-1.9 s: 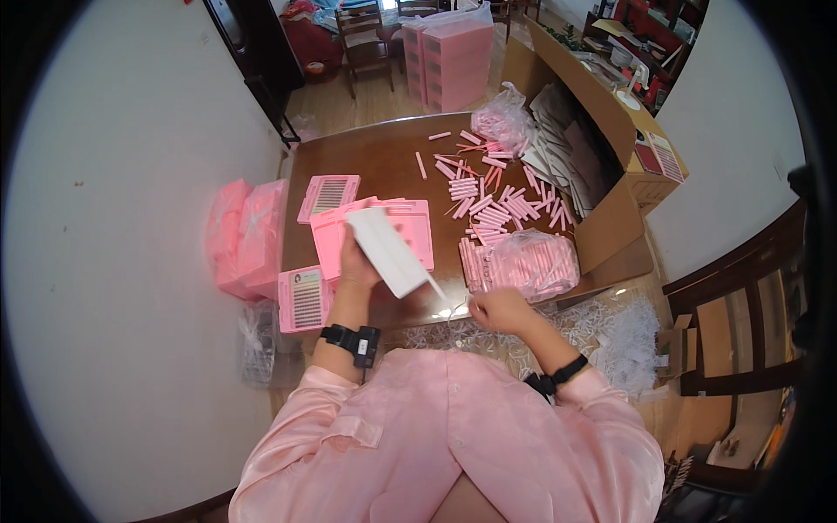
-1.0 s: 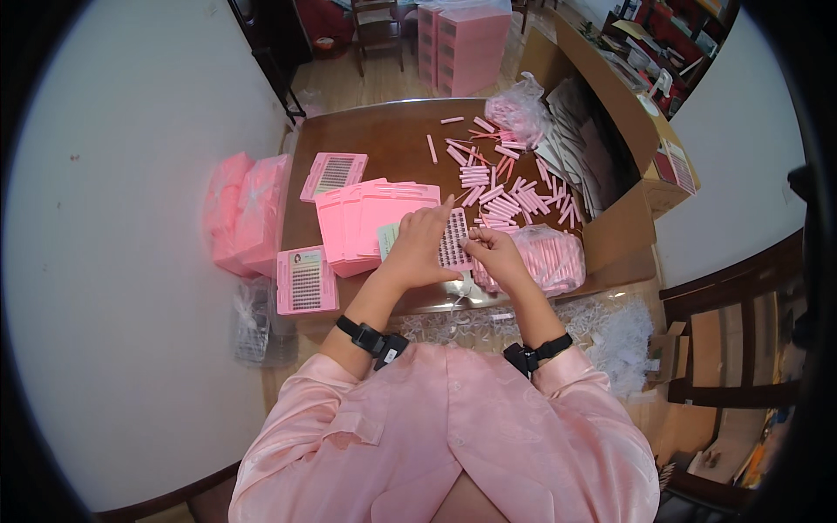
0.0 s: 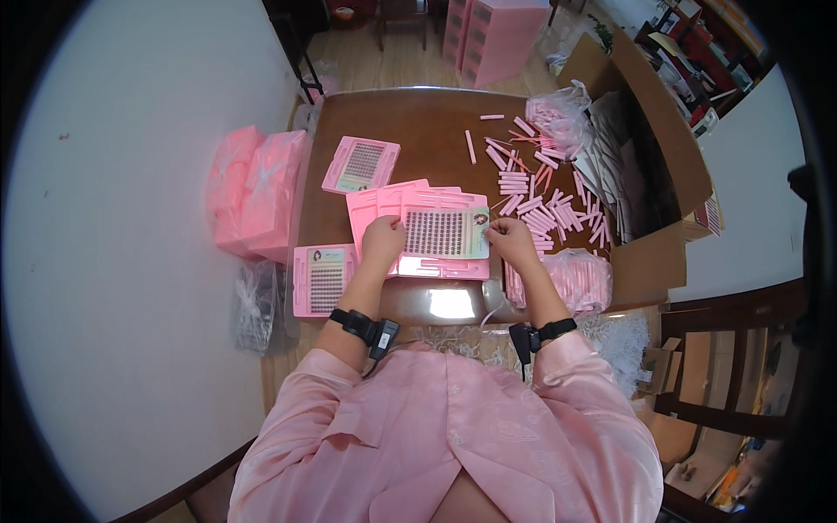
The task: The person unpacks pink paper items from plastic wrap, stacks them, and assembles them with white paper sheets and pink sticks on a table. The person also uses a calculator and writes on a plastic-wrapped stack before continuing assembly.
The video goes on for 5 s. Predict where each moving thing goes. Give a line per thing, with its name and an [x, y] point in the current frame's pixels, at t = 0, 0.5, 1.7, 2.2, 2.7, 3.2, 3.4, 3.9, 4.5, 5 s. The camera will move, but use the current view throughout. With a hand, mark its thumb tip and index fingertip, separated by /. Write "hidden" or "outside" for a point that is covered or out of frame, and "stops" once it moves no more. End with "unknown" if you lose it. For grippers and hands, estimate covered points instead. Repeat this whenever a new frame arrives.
eyelash card with white back: [446, 233] [444, 237] [365, 163] stops
pink plastic tray: [443, 237] [442, 234] [364, 164] stops
dark tweezers: [496, 230] [494, 234] [617, 208] hidden hidden hidden hidden hidden [544, 162] [429, 158]
left hand: [400, 223]/[397, 219] [408, 230]/[405, 220] [303, 196]/[302, 195] [320, 231]/[320, 227] [310, 236]/[309, 232] [310, 244]/[309, 240] [314, 237]/[313, 234] [321, 223]/[320, 218] [474, 161]/[466, 159] [418, 135]/[430, 140]
right hand: [487, 231]/[490, 234] [484, 237]/[497, 234] [611, 208]/[613, 212] [636, 215]/[658, 203] [647, 232]/[659, 228] [653, 214]/[655, 218] [658, 212]/[657, 216] [659, 200]/[659, 205] [549, 165]/[545, 158] [588, 193]/[596, 190]

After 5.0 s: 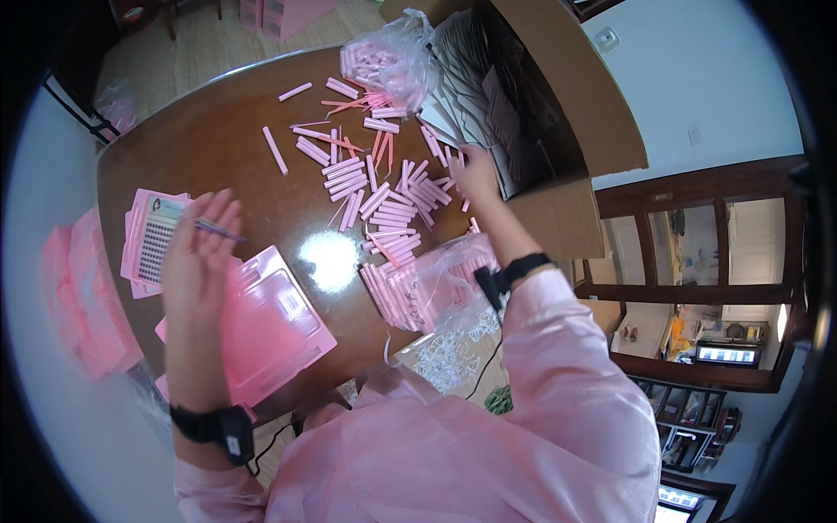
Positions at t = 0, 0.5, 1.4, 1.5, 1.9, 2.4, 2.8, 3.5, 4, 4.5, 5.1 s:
dark tweezers: [216, 230] [146, 319] [154, 316] [156, 316] [159, 317] [157, 325] [149, 343] [127, 395] [180, 359] [415, 230] [475, 241]
stack of white cards: hidden hidden hidden hidden hidden hidden hidden [450, 132] [370, 193] [387, 211] [365, 211]
left hand: [187, 207]/[208, 196] [124, 318]/[132, 297] [132, 317]/[140, 295] [134, 317]/[141, 295] [136, 317]/[143, 292] [133, 325]/[140, 302] [127, 345]/[133, 320] [106, 396]/[109, 371] [145, 347]/[161, 323] [420, 235]/[411, 218] [345, 214]/[300, 165]
right hand: [450, 159]/[459, 149] [524, 135]/[539, 132] [529, 142]/[541, 139] [529, 144]/[539, 141] [532, 151]/[541, 140] [537, 147]/[539, 152] [542, 134]/[547, 136] [437, 152]/[442, 151] [351, 243]/[385, 217] [412, 256]/[399, 245] [474, 248]/[468, 244]

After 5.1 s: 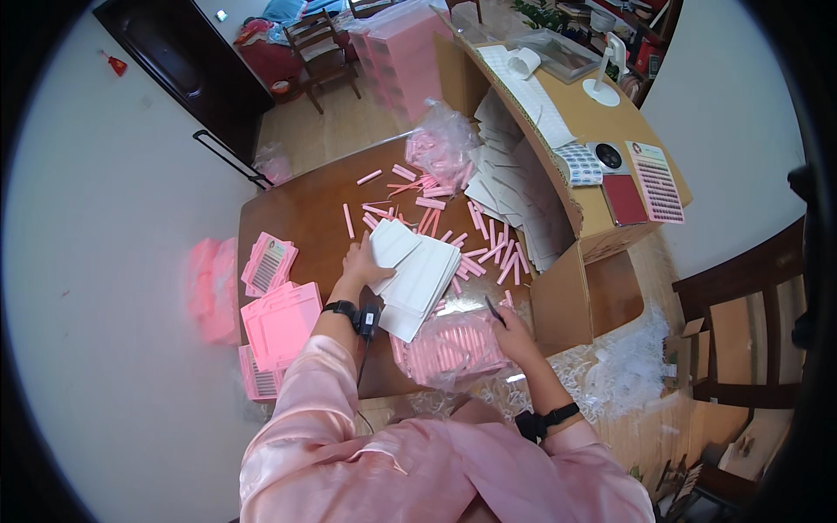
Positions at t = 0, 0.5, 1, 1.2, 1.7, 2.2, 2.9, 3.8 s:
dark tweezers: [496, 312] [442, 294] [361, 371] [301, 390] [264, 420] [262, 427] hidden hidden
stack of white cards: [417, 275] [389, 292] stops
white-backed card: hidden [381, 277] [258, 398] [266, 429] [264, 457] [263, 461] [233, 436] [221, 452]
left hand: [391, 273]/[364, 233] [349, 311]/[282, 242] [204, 400]/[234, 333] [209, 418]/[247, 371] [208, 440]/[242, 407] [209, 447]/[242, 412] [188, 431]/[206, 393] [178, 447]/[201, 412]
right hand: [491, 319]/[490, 315] [420, 300]/[426, 305] [359, 367]/[352, 369] [304, 398]/[310, 387] [267, 428]/[272, 419] [266, 438]/[270, 427] [330, 469]/[338, 463] [289, 452]/[300, 447]

